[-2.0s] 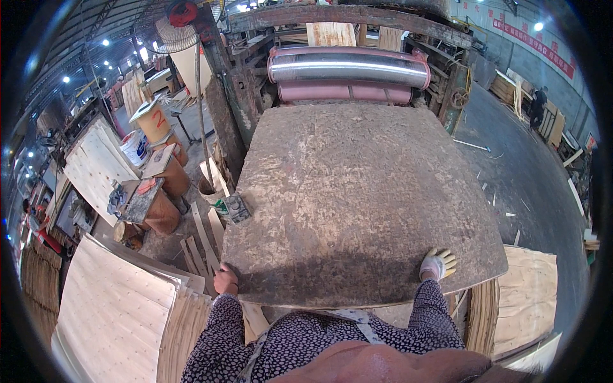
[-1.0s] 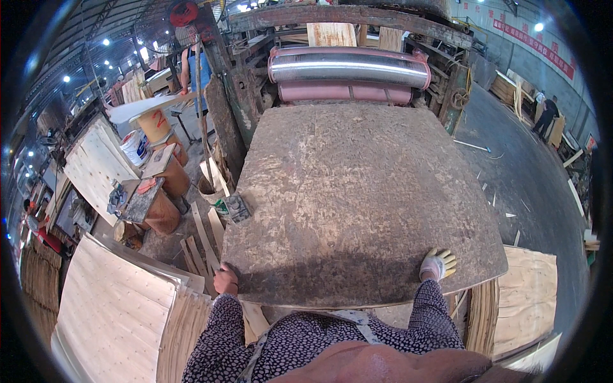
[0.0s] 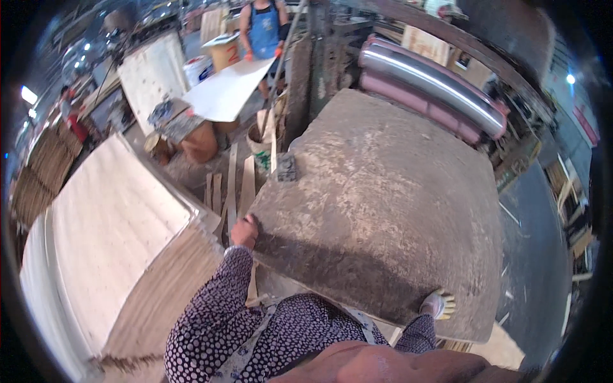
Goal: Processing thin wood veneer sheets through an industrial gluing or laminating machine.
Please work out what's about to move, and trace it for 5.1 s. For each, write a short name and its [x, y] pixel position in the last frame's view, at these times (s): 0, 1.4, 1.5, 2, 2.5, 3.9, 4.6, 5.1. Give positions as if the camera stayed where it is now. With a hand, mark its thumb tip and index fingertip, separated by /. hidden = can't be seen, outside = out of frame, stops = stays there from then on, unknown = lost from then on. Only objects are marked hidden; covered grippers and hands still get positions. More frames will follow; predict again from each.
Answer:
narrow pale veneer sheet: [228, 89] [228, 89] [228, 89] [228, 89] [228, 89] [125, 177] [129, 217] [152, 240]
left hand: [249, 216]/[243, 224] [248, 219]/[242, 228] [248, 219]/[242, 227] [248, 218]/[241, 226] [248, 218]/[242, 226] [120, 211]/[122, 213] [129, 251]/[134, 249] [140, 283]/[147, 278]
right hand: [444, 289]/[455, 297] [445, 284]/[456, 292] [444, 285]/[454, 293] [441, 288]/[450, 297] [426, 266]/[435, 268] [229, 216]/[230, 200] [227, 219]/[230, 203] [244, 195]/[234, 201]

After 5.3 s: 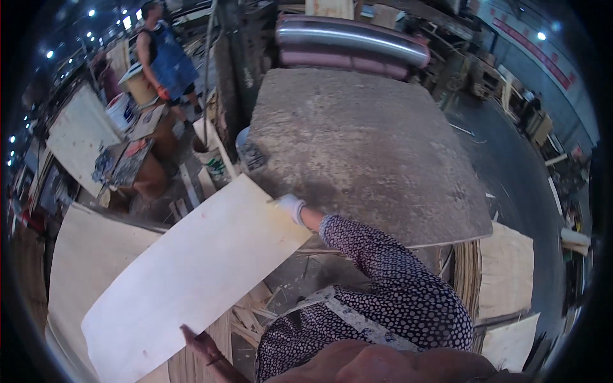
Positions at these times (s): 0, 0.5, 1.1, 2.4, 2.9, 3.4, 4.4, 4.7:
narrow pale veneer sheet: [196, 276] [432, 245] [531, 229] [521, 335] [521, 335] hidden hidden hidden
orange drink bottle with red cap: hidden hidden hidden [436, 254] hidden hidden [334, 235] hidden
left hand: [182, 330]/[182, 321] [384, 285]/[374, 264] [549, 260]/[549, 251] [429, 321]/[426, 319] [346, 363]/[341, 362] [245, 339]/[228, 336] unknown
right hand: [273, 207]/[271, 209] [436, 224]/[425, 223] [504, 325]/[499, 317] [472, 334]/[473, 331] [429, 308]/[427, 307] [376, 275]/[377, 266] [341, 234]/[348, 217] [346, 235]/[353, 230]

